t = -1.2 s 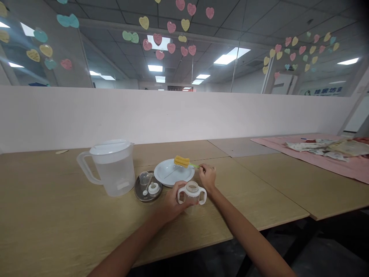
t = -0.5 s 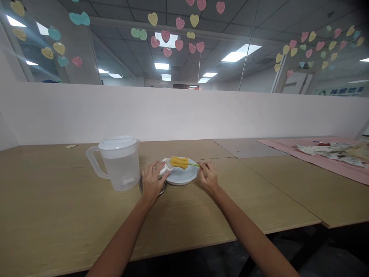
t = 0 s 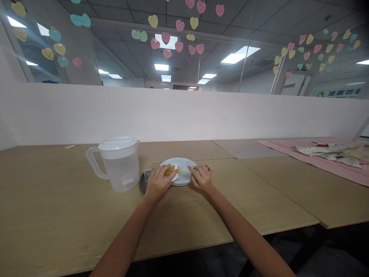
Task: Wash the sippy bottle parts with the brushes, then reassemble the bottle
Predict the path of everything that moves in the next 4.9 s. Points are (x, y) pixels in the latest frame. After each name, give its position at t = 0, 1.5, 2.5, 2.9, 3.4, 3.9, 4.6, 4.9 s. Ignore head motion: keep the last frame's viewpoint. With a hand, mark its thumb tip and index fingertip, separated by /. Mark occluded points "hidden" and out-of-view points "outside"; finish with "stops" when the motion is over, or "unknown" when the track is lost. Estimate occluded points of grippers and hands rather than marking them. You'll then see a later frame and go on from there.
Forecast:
clear sippy bottle with white handles: (168, 173) (187, 193) stops
yellow sponge brush with green handle: (182, 170) (201, 176) hidden hidden (199, 180) stops
thin wire straw brush: (174, 171) (174, 171) (174, 171) (179, 164) (185, 142) (177, 143) (160, 149) (161, 155)
clear nipple with weighted straw: (151, 185) (151, 185) hidden hidden (154, 166) (165, 173) (164, 172) (164, 170)
left hand: (171, 178)/(176, 172) (192, 198)/(185, 177) (158, 178)/(156, 181) (158, 177)/(155, 185) (151, 173)/(151, 174) (172, 174)/(172, 171) (169, 173)/(172, 171) (169, 172)/(171, 171)
right hand: (193, 174)/(187, 168) (205, 178)/(203, 177) (179, 171)/(179, 174) (178, 160)/(176, 162) (188, 148)/(182, 147) (181, 148)/(178, 142) (162, 158)/(166, 156) (164, 160)/(167, 160)

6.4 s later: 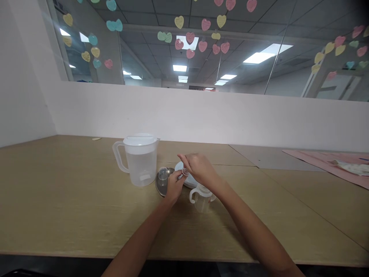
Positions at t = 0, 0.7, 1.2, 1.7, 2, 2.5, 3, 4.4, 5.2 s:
thin wire straw brush: hidden hidden (190, 168) (201, 156) (212, 151) (196, 170) hidden (194, 173) (194, 173)
clear nipple with weighted straw: (184, 172) (185, 170) (188, 173) (189, 175) (190, 172) (190, 173) (188, 167) (200, 150) (196, 163)
left hand: (187, 173)/(189, 176) (188, 171)/(191, 172) (190, 174)/(192, 175) (193, 175)/(195, 173) (189, 174)/(190, 173) (189, 175)/(189, 176) (185, 172)/(186, 172) (172, 169)/(180, 173) (173, 182)/(176, 180)
right hand: (179, 158)/(185, 168) (182, 161)/(188, 167) (187, 153)/(193, 166) (211, 137)/(216, 148) (227, 137)/(227, 146) (196, 167)/(196, 167) (190, 172)/(186, 169) (203, 150)/(199, 154) (198, 164)/(194, 168)

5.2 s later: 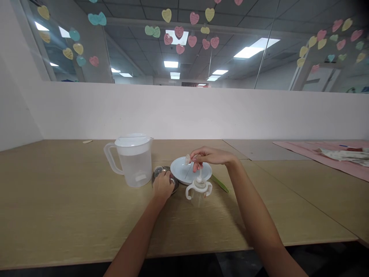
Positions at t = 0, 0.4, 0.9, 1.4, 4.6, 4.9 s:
clear nipple with weighted straw: (190, 161) (196, 171) (199, 183) (199, 183) (204, 173) (199, 175)
white screw collar: (172, 181) (170, 170) (180, 166) (178, 163) (203, 178) (199, 179)
left hand: (169, 180)/(172, 178) (166, 174)/(170, 172) (174, 172)/(177, 170) (173, 168)/(173, 166) unknown
right hand: (192, 161)/(189, 166) (201, 177)/(198, 174) (182, 176)/(173, 163) (178, 171)/(176, 162) (199, 181)/(205, 170) (197, 181)/(200, 171)

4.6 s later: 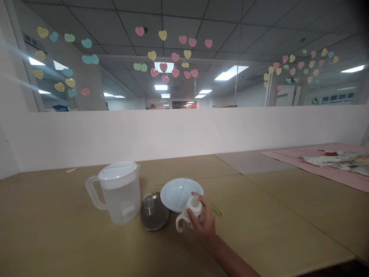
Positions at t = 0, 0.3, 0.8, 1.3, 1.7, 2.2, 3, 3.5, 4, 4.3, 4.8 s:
clear dome cap: (149, 202) (149, 202) (149, 202) (149, 202) (149, 202) (149, 202) (149, 202) (149, 202) (150, 201) (151, 200) (189, 205)
right hand: (191, 209)/(196, 196) (188, 210)/(191, 198) (191, 212)/(190, 201) (197, 206)/(192, 204) (193, 217)/(190, 215) (198, 212)/(194, 209) (189, 213)/(190, 204) (188, 214)/(189, 207) (186, 215)/(189, 201) (186, 215)/(189, 202) (188, 215)/(193, 195)

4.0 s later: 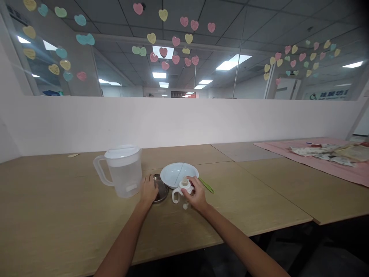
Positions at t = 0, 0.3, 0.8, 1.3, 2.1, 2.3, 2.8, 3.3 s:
clear dome cap: (150, 181) (151, 180) (185, 180) stops
left hand: (155, 181)/(156, 175) (157, 181)/(153, 173) (186, 186)/(186, 176) (184, 190)/(184, 176) (184, 189)/(185, 177) (184, 188)/(185, 177) (178, 191)/(171, 174) (187, 197)/(179, 175)
right hand: (182, 189)/(185, 179) (182, 190)/(185, 180) (183, 190)/(188, 175) (182, 191)/(187, 174) (182, 190)/(188, 175) (182, 190)/(188, 174) (189, 189)/(195, 172) (185, 189)/(189, 174)

